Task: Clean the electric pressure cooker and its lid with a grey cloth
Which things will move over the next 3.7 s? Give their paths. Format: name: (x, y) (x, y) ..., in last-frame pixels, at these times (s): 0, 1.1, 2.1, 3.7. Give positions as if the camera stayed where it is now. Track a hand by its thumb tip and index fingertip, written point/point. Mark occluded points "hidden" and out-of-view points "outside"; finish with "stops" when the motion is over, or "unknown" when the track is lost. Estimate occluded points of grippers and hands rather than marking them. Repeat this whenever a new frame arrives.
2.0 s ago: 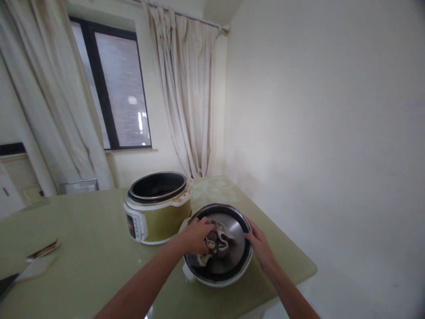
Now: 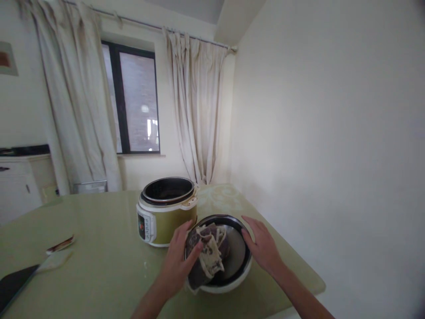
grey patterned cloth: (209, 253) (217, 236) (242, 278) (219, 275)
right hand: (238, 231)/(235, 219) (224, 256)/(214, 224) (240, 289)/(222, 265) (218, 284)/(205, 265)

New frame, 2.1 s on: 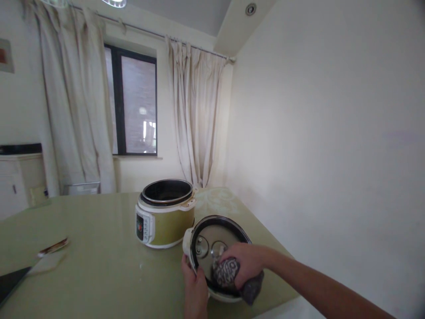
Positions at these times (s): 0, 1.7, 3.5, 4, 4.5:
grey patterned cloth: (238, 277) (216, 274) (203, 230) (223, 262) (224, 260)
round pressure cooker lid: (221, 258) (213, 258) (212, 245) (217, 244) (212, 245)
left hand: (198, 260)/(186, 250) (191, 261)/(174, 250) (191, 251)/(175, 237) (196, 236)/(184, 224) (185, 245)/(174, 235)
right hand: (236, 287)/(219, 265) (215, 283)/(202, 265) (201, 232)/(195, 218) (219, 270)/(210, 254) (222, 265)/(213, 254)

